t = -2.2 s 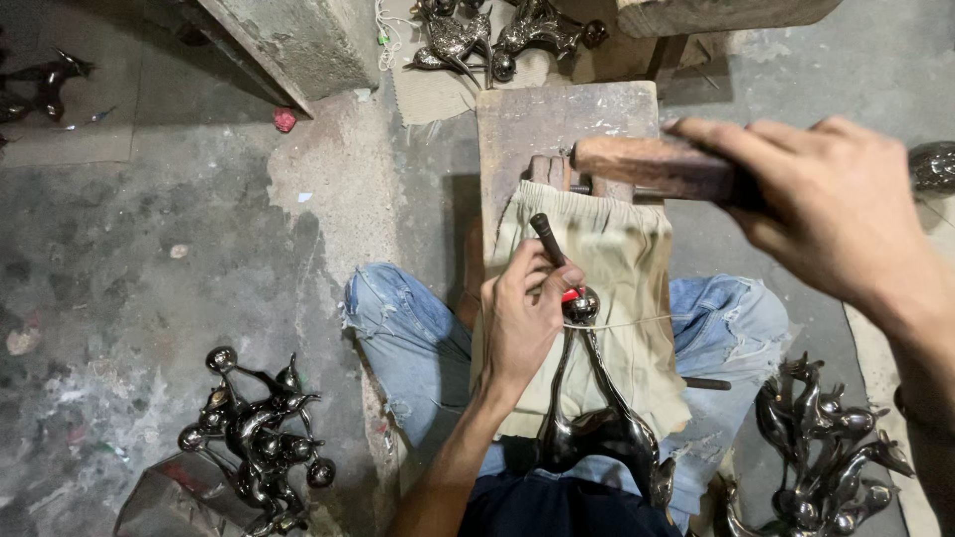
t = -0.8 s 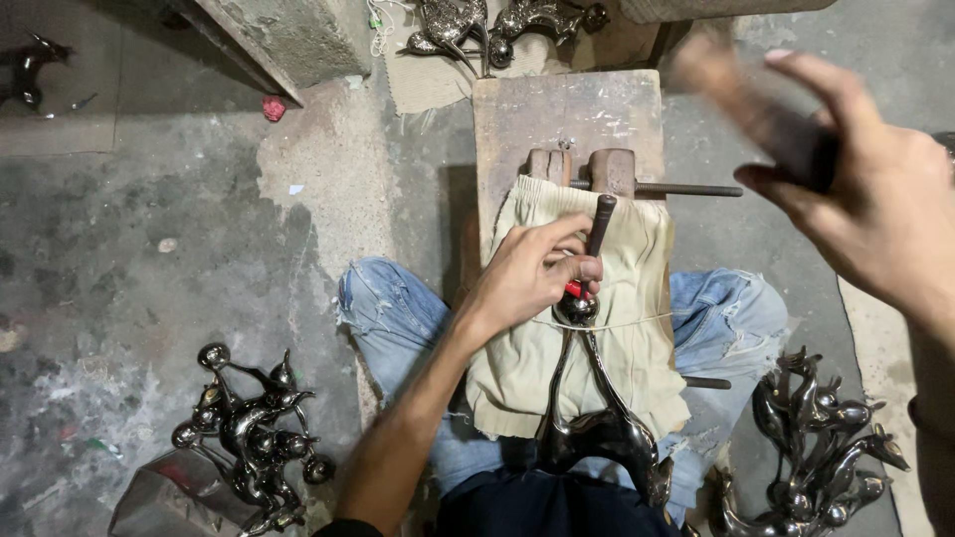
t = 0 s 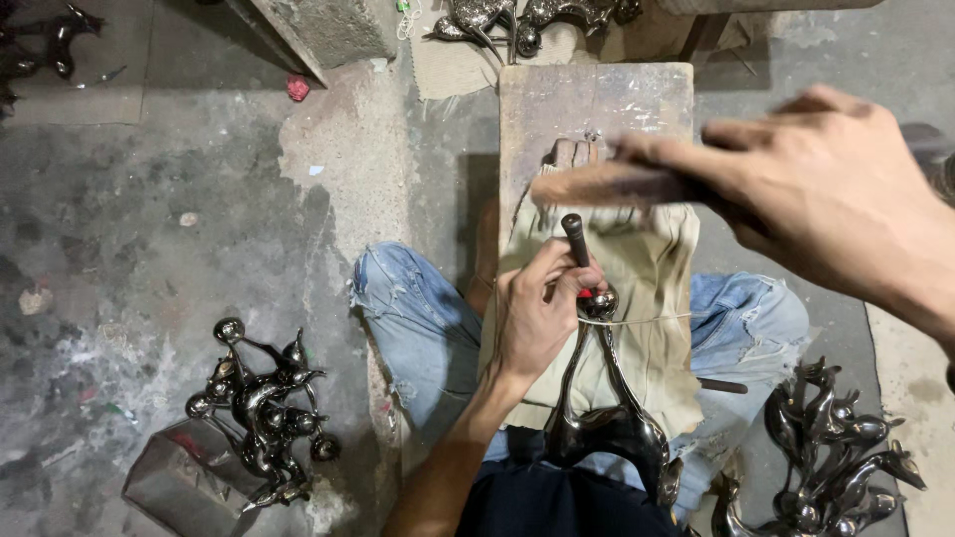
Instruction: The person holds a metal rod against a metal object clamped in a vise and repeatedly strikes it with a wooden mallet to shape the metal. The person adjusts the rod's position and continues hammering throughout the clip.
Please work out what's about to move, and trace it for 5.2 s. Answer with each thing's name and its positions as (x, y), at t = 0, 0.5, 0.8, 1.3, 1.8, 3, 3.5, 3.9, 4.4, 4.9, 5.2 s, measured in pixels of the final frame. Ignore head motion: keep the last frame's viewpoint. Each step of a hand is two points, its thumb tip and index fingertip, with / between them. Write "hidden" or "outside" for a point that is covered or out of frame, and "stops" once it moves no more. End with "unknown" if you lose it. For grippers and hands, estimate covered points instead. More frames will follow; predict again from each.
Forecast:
wooden mallet stick: (724, 179) (680, 154) (708, 133) (622, 137) (783, 101) (632, 146) (646, 149) (563, 148) (615, 142) (621, 162) (607, 154)
metal chisel rod with red tip: (580, 257) (573, 264) (553, 260) (560, 252) (589, 248) (550, 274) (541, 263) (539, 264) (552, 258) stops
left hand: (589, 264)/(588, 265) (580, 270)/(579, 268) (574, 268)/(566, 269) (581, 264)/(575, 265) (596, 259)/(597, 260) (568, 278)/(562, 279) (558, 266)/(551, 267) (557, 267)/(551, 270) (566, 266)/(560, 267) stops
right hand: (695, 178)/(634, 135) (680, 176)/(627, 87) (682, 187)/(671, 69) (627, 163)/(593, 95) (752, 142)/(749, 33) (647, 151)/(559, 94) (621, 172)/(585, 118) (591, 173)/(510, 107) (639, 172)/(557, 94) (663, 177)/(583, 121) (619, 170)/(569, 129)

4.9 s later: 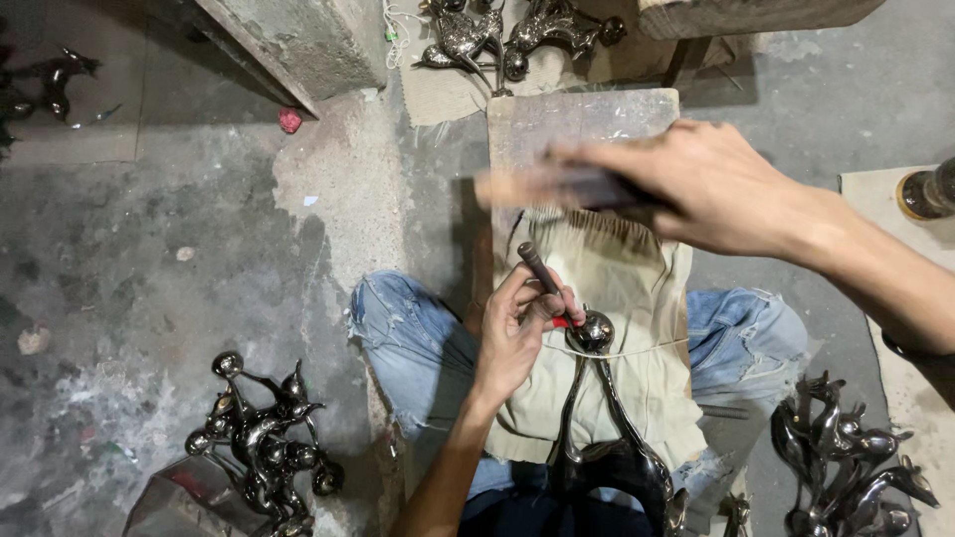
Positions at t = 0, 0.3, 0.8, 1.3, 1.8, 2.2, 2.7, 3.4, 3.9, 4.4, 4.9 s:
wooden mallet stick: (612, 186) (596, 181) (590, 194) (605, 192) (612, 197) (622, 222) (763, 281) (741, 280) (763, 310) (741, 334) (750, 296)
metal chisel rod with red tip: (549, 283) (549, 281) (538, 292) (529, 303) (530, 301) (536, 299) (566, 305) (584, 304) (571, 302) (559, 300) (567, 287)
left hand: (557, 295)/(561, 286) (560, 291)/(559, 290) (554, 297)/(552, 292) (547, 306)/(542, 300) (549, 304)/(541, 303) (557, 307)/(547, 293) (569, 305)/(578, 302) (576, 308)/(591, 307) (574, 325)/(591, 315) (557, 303)/(580, 289) (561, 291)/(582, 286)
right hand: (653, 200)/(571, 148) (609, 195)/(557, 157) (605, 205)/(502, 162) (587, 192)/(514, 188) (592, 190)/(506, 178) (619, 246)/(574, 172) (720, 307)/(748, 252) (712, 275)/(634, 234) (754, 296)/(676, 269) (735, 355)/(687, 279) (751, 315)/(732, 233)

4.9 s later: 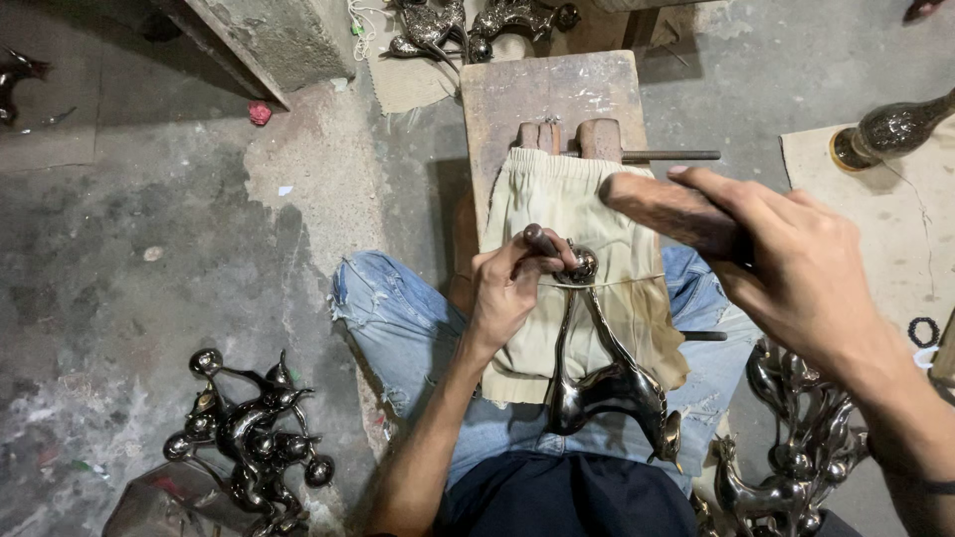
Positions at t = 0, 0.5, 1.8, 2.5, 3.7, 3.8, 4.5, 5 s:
wooden mallet stick: (716, 230) (694, 209) (600, 191) (607, 194) (696, 321) (676, 363) (625, 373) (753, 339)
metal chisel rod with red tip: (548, 248) (549, 256) (522, 271) (520, 273) (450, 353) (467, 385) (455, 392) (430, 282)
shiny dark metal deer figurine: (604, 374) (604, 374) (604, 374) (604, 374) (604, 374) (601, 374) (585, 379) (580, 381)
left hand: (542, 252)/(562, 244) (540, 257)/(565, 252) (521, 276)/(547, 269) (523, 274)/(541, 280) (466, 361)/(469, 352) (485, 389)/(485, 385) (525, 415)/(482, 412) (466, 289)/(458, 282)
right hand: (718, 250)/(695, 171) (675, 220)/(637, 157) (621, 195)/(512, 185) (595, 213)/(496, 190) (666, 352)/(693, 322) (639, 397)/(677, 359) (589, 394)/(605, 365) (699, 356)/(726, 337)

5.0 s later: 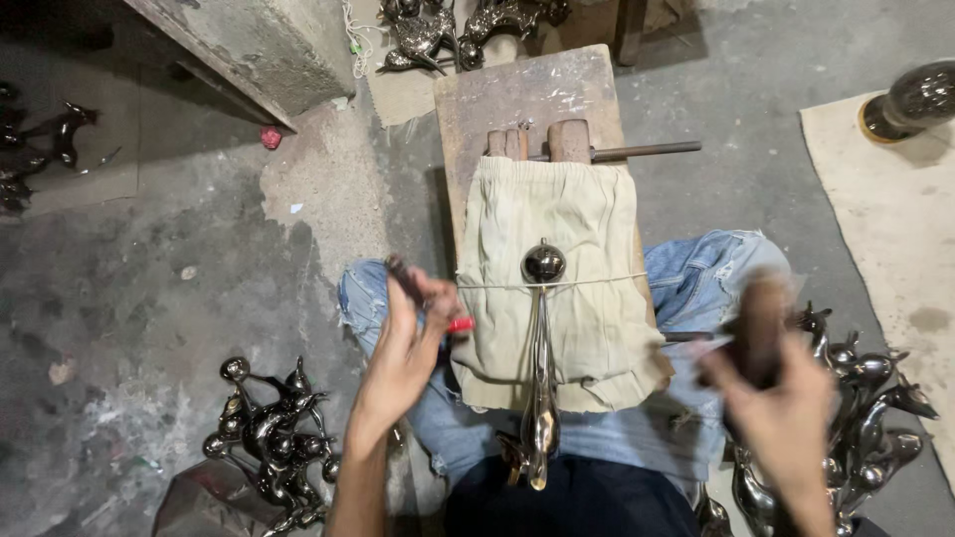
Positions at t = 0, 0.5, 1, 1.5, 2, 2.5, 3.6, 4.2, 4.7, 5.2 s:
wooden mallet stick: (761, 336) (820, 273) (828, 253) (754, 234) (833, 234) (847, 243) (763, 282) (789, 340) (764, 334) (792, 292)
metal chisel rod with red tip: (418, 292) (555, 227) (594, 247) (594, 245) (603, 243) (611, 252) (631, 257) (637, 275) (635, 229) (628, 249)
left hand: (452, 298)/(445, 291) (564, 247)/(570, 221) (573, 264)/(602, 236) (565, 262)/(597, 236) (569, 261)/(602, 238) (566, 265)/(614, 242) (602, 279)/(636, 250) (598, 292)/(651, 260) (610, 260)/(649, 221) (606, 270)/(651, 230)
right hand: (702, 356)/(734, 334) (759, 278)/(789, 266) (765, 277)/(797, 263) (720, 256)/(771, 195) (778, 231)/(909, 176) (745, 282)/(769, 252) (714, 319)/(813, 244) (715, 346)/(833, 320) (711, 356)/(792, 307) (727, 304)/(803, 251)

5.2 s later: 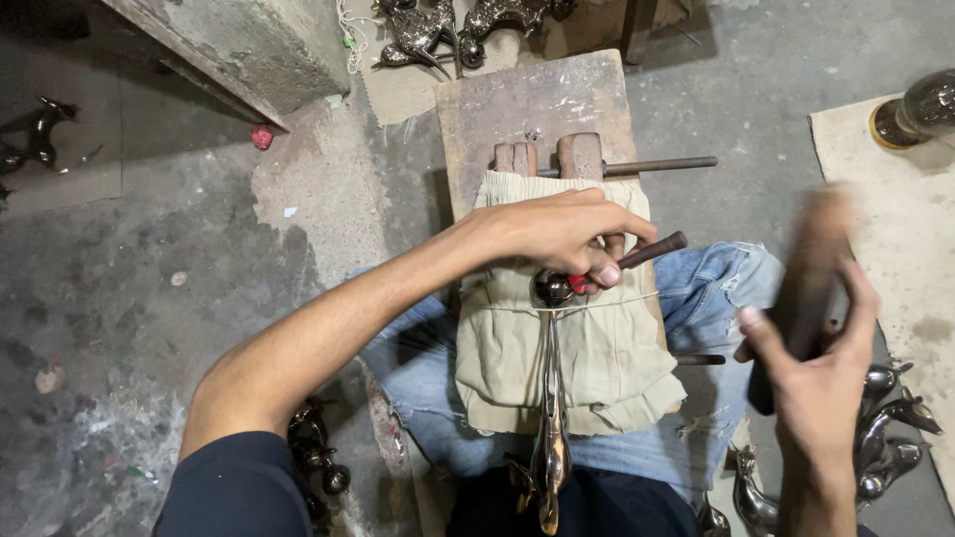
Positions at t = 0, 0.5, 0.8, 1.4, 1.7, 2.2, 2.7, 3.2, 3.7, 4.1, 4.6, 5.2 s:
wooden mallet stick: (801, 306) (776, 251) (786, 220) (772, 211) (834, 220) (749, 304) (788, 309) (772, 292) (753, 234) (708, 206) (743, 202) (745, 263)
metal chisel rod with red tip: (634, 260) (633, 257) (618, 249) (610, 251) (634, 257) (646, 282) (638, 263) (636, 270) (607, 248) (574, 252) (591, 258) (619, 272)
left hand: (612, 281)/(658, 239) (614, 280)/(655, 240) (598, 267)/(624, 242) (579, 264)/(606, 241) (607, 276)/(641, 244) (604, 290)/(662, 269) (612, 281)/(663, 250) (612, 277)/(657, 263) (584, 260)/(606, 242) (556, 265)/(573, 239) (565, 274)/(586, 249) (578, 280)/(627, 260)
right hand: (735, 317)/(813, 264) (735, 269)/(796, 214) (733, 257)/(765, 183) (736, 249)/(774, 171) (743, 263)/(817, 202) (728, 327)/(750, 268) (732, 314)/(788, 291) (722, 298)/(768, 263) (726, 250)/(772, 189) (695, 229)/(641, 160) (708, 218)/(747, 118) (760, 277)/(760, 204)

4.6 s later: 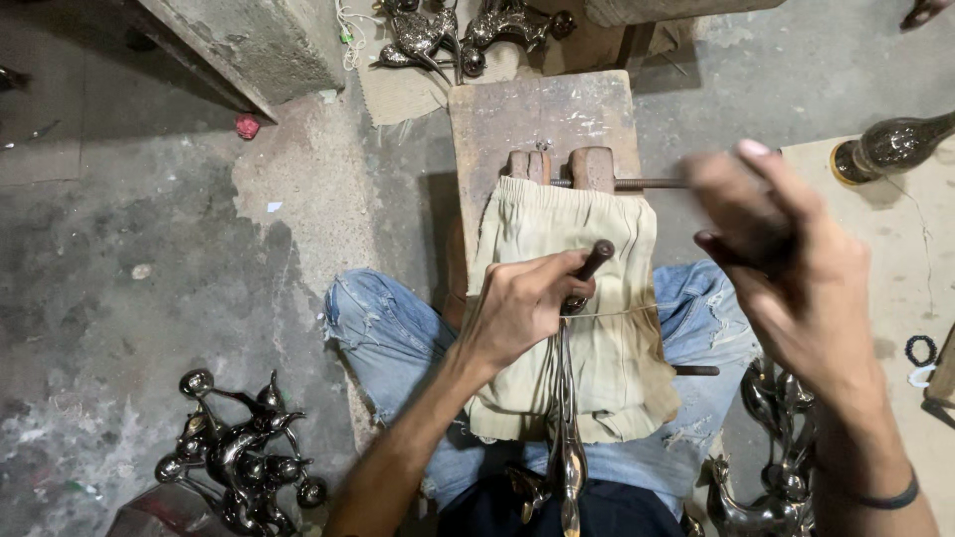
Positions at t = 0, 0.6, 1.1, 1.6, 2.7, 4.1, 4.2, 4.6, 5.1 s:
wooden mallet stick: (749, 221) (737, 279) (742, 275) (739, 250) (698, 184) (712, 245) (784, 235) (847, 297) (845, 194)
metal chisel rod with red tip: (589, 268) (617, 283) (600, 256) (614, 266) (550, 257) (569, 274) (573, 279) (525, 230) (571, 245)
left hand: (564, 283)/(585, 259) (575, 290)/(625, 272) (576, 267)/(602, 255) (583, 273)/(612, 263) (552, 271)/(558, 266) (551, 279)/(576, 275) (549, 286)/(574, 282) (543, 252)/(539, 235) (569, 261)/(578, 254)
right hand: (715, 234)/(757, 143) (749, 294)/(756, 224) (695, 297)/(755, 242) (724, 263)/(721, 207) (702, 183)/(613, 155) (712, 241)/(684, 185) (701, 247)/(710, 212) (793, 270)/(843, 260) (772, 200)/(815, 187)

